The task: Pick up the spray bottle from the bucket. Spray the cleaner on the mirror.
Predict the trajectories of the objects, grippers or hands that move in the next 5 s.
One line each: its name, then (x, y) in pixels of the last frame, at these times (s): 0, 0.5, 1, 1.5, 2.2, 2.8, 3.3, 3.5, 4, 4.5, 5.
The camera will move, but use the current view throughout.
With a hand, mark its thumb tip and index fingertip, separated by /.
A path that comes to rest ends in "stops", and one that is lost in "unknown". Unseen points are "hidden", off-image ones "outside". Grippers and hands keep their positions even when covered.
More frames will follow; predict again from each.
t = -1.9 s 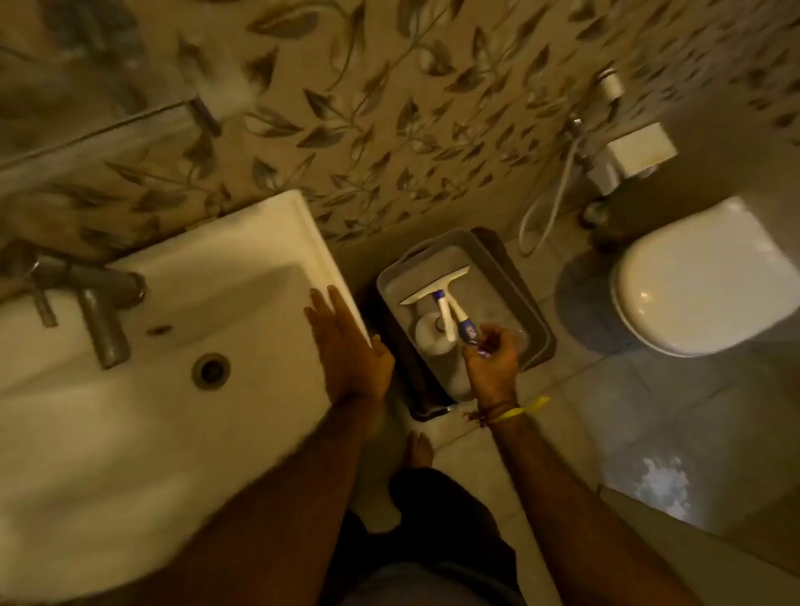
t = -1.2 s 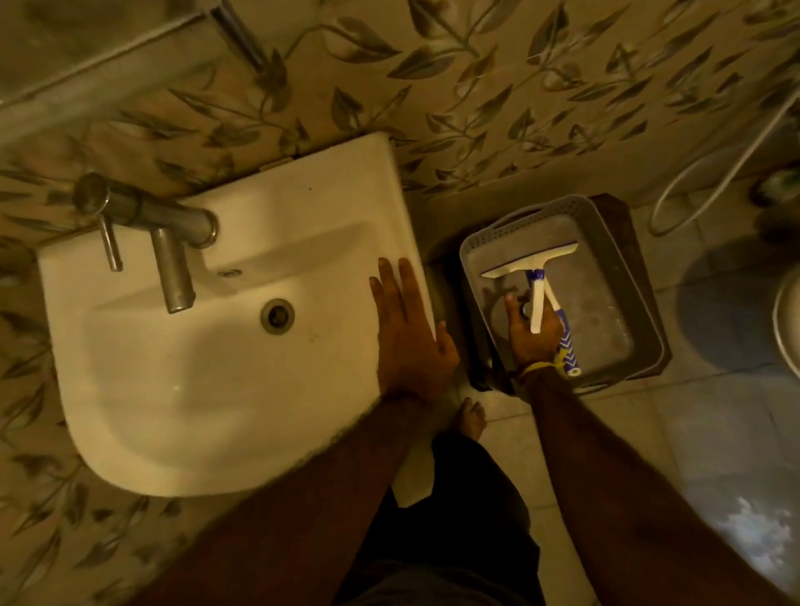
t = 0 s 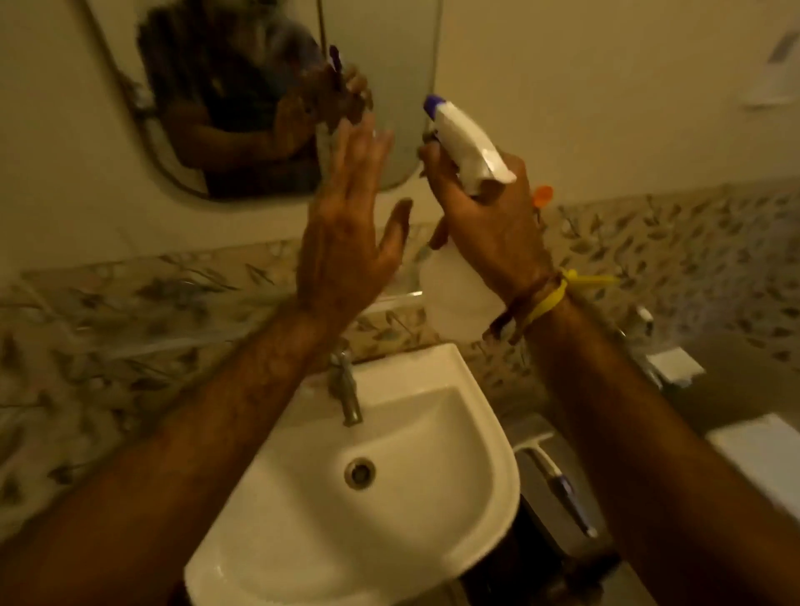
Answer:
white spray bottle with blue nozzle: (465, 237) outside outside outside outside outside outside (427, 21) (263, 71) (408, 69) (423, 124)
left hand: (403, 202)/(381, 137) outside outside outside outside outside outside outside outside outside outside
right hand: (432, 151)/(431, 142) outside outside outside outside outside outside outside outside outside (373, 14)/(385, 29)

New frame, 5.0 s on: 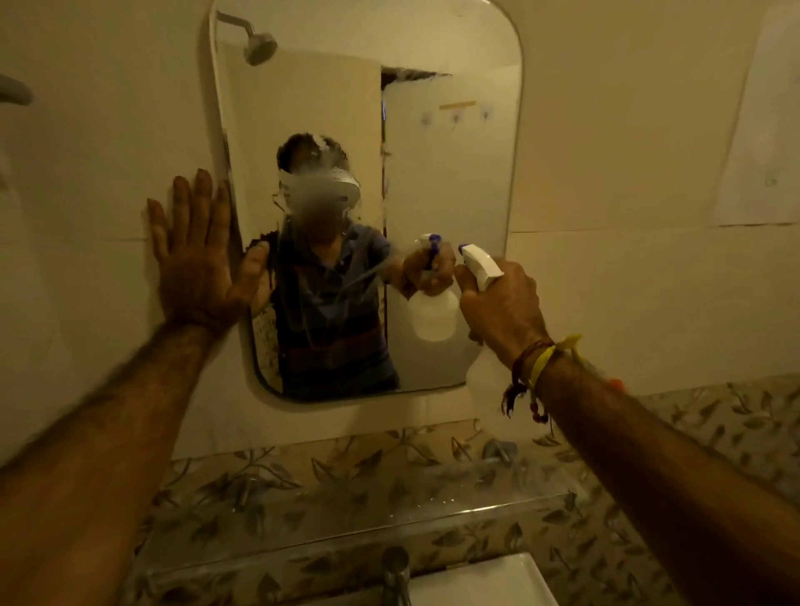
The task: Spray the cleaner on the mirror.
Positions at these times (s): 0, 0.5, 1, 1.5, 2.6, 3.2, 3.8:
white spray bottle with blue nozzle: (498, 344) (355, 366) (459, 356) (468, 398) (505, 443) (433, 357) (424, 292)
left hand: (258, 239)/(210, 180) (254, 243)/(216, 187) (275, 252)/(234, 190) (272, 272)/(224, 218) (277, 279)/(232, 221) stops
right hand: (455, 267)/(463, 274) (293, 294)/(313, 261) (429, 275)/(433, 292) (425, 315)/(431, 321) (458, 372)/(465, 384) (385, 279)/(386, 277) (398, 189)/(408, 192)

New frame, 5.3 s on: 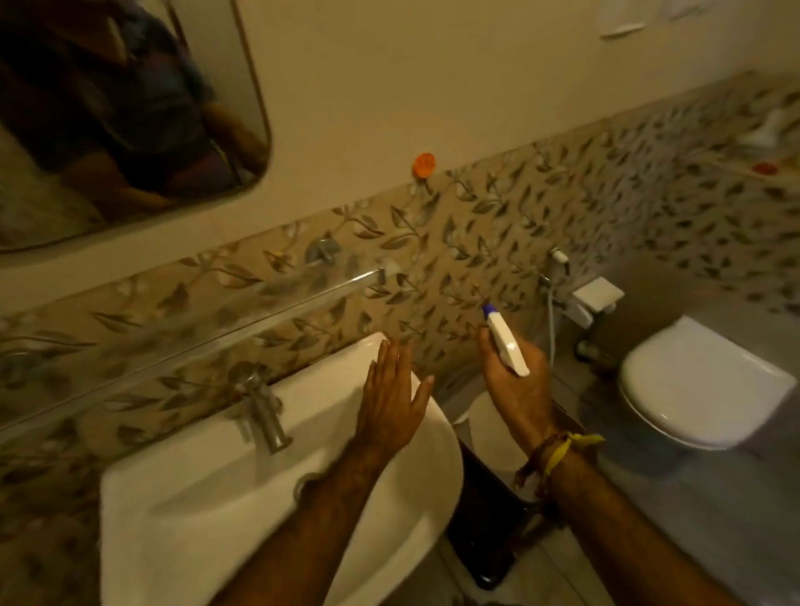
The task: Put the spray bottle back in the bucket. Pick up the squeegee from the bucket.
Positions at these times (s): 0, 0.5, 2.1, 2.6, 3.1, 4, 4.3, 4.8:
white spray bottle with blue nozzle: (506, 406) (567, 426) (487, 422) (487, 422) (487, 422) hidden hidden hidden
white squeegee with blue patterned handle: (491, 412) (491, 412) (491, 412) (500, 401) (511, 389) (422, 274) (321, 193) outside
left hand: (428, 372)/(403, 338) (470, 412)/(418, 380) (451, 430)/(433, 395) unknown
right hand: (480, 334)/(474, 342) (549, 384)/(547, 406) (511, 401)/(508, 409) unknown

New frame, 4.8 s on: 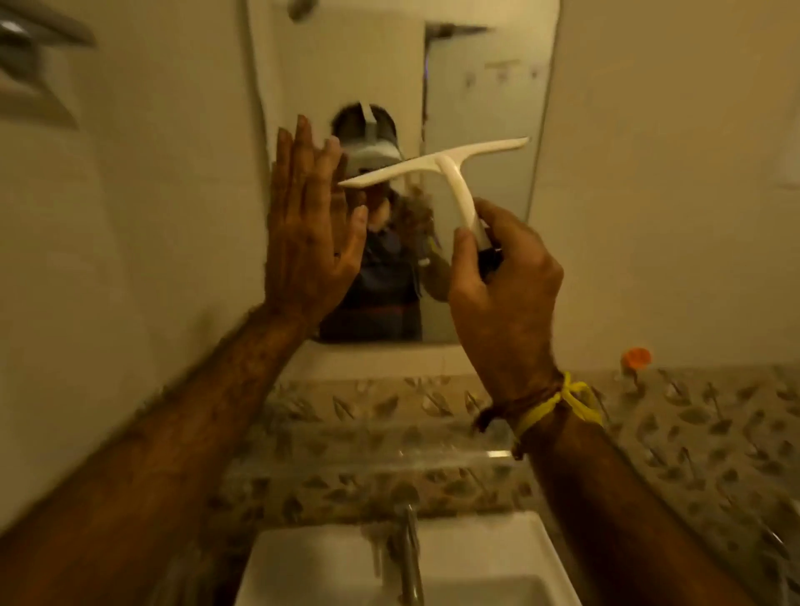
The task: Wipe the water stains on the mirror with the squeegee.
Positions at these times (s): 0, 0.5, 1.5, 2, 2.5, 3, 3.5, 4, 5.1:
white squeegee with blue patterned handle: (464, 200) outside (345, 29) (365, 66) (375, 68) (405, 46) (450, 8) hidden (359, 75)
left hand: (359, 203)/(328, 147) (242, 22)/outside (274, 68)/outside (284, 82)/(223, 7) (304, 106)/(254, 19) (317, 125)/(284, 39) (316, 126)/(284, 38) (311, 121)/(280, 36) (293, 104)/(254, 23)
right hand: (466, 230)/(472, 200) (338, 11)/outside (344, 80)/(352, 11) (360, 119)/(375, 60) (361, 117)/(383, 54) (387, 81)/(422, 22) (443, 25)/outside unknown

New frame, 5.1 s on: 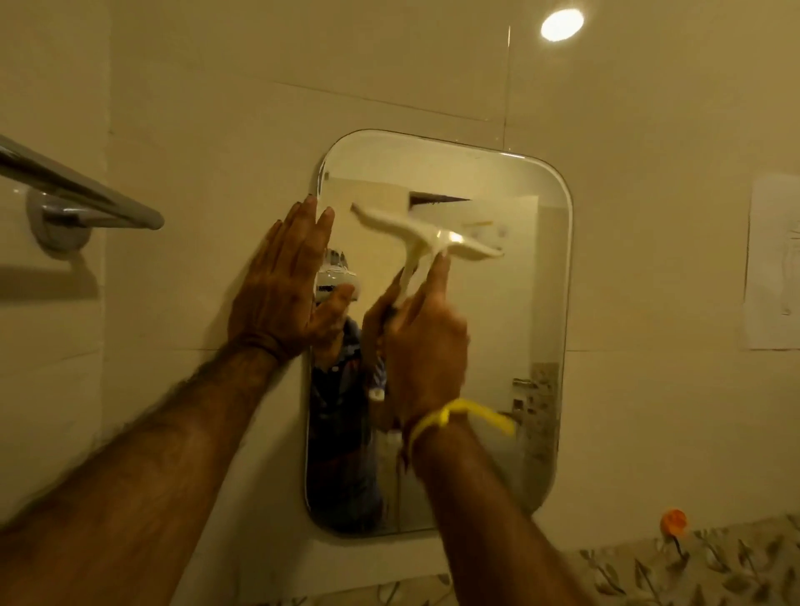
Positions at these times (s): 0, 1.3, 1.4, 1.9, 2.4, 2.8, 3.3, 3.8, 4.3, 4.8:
white squeegee with blue patterned handle: (425, 260) (434, 249) (450, 292) (498, 308) (496, 306) (462, 330) (440, 332) (394, 329) (421, 342) (457, 348)
left hand: (348, 277)/(319, 207) (354, 303)/(309, 238) (360, 303)/(312, 239) (366, 311)/(317, 246) (374, 316)/(321, 247) (366, 320)/(319, 250) (339, 319)/(309, 249) (327, 302)/(277, 240) (340, 300)/(291, 243) (367, 312)/(310, 260)
right hand: (411, 279)/(449, 237) (439, 284)/(448, 235) (451, 332)/(463, 285) (484, 336)/(515, 295) (488, 319)/(526, 292) (446, 350)/(492, 319) (419, 351)/(464, 311) (389, 372)/(397, 315) (422, 367)/(427, 322) (454, 368)/(462, 326)

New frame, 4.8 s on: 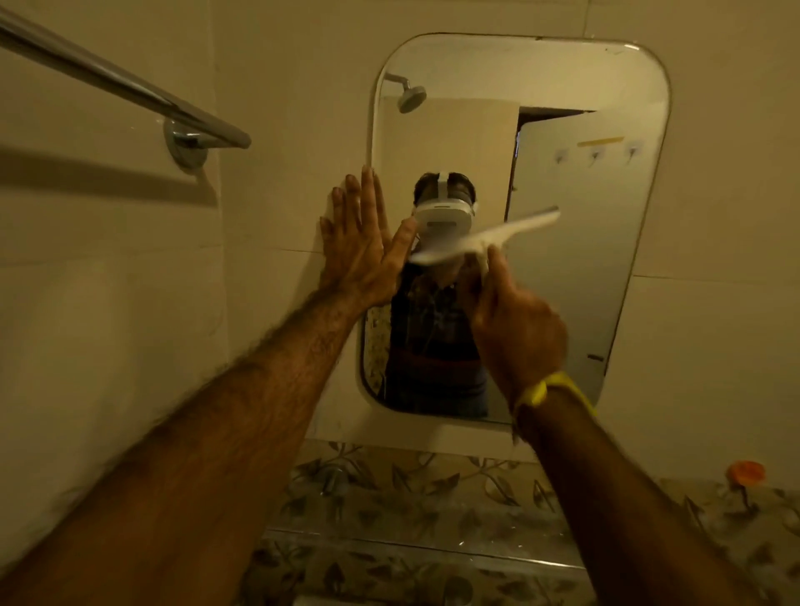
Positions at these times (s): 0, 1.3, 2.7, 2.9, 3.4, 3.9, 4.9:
white squeegee with blue patterned handle: (489, 257) (532, 307) (423, 318) (425, 253) (486, 271) (582, 270) (485, 373)
left hand: (408, 221)/(363, 174) (408, 269)/(367, 219) (363, 272)/(334, 224) (368, 274)/(341, 228) (383, 274)/(345, 227) (395, 277)/(346, 234) (392, 288)/(355, 242)
right hand: (484, 276)/(497, 237) (528, 322)/(559, 294) (432, 356)/(430, 312) (424, 286)/(433, 244) (478, 288)/(504, 254) (581, 290)/(608, 260) (479, 394)/(507, 364)

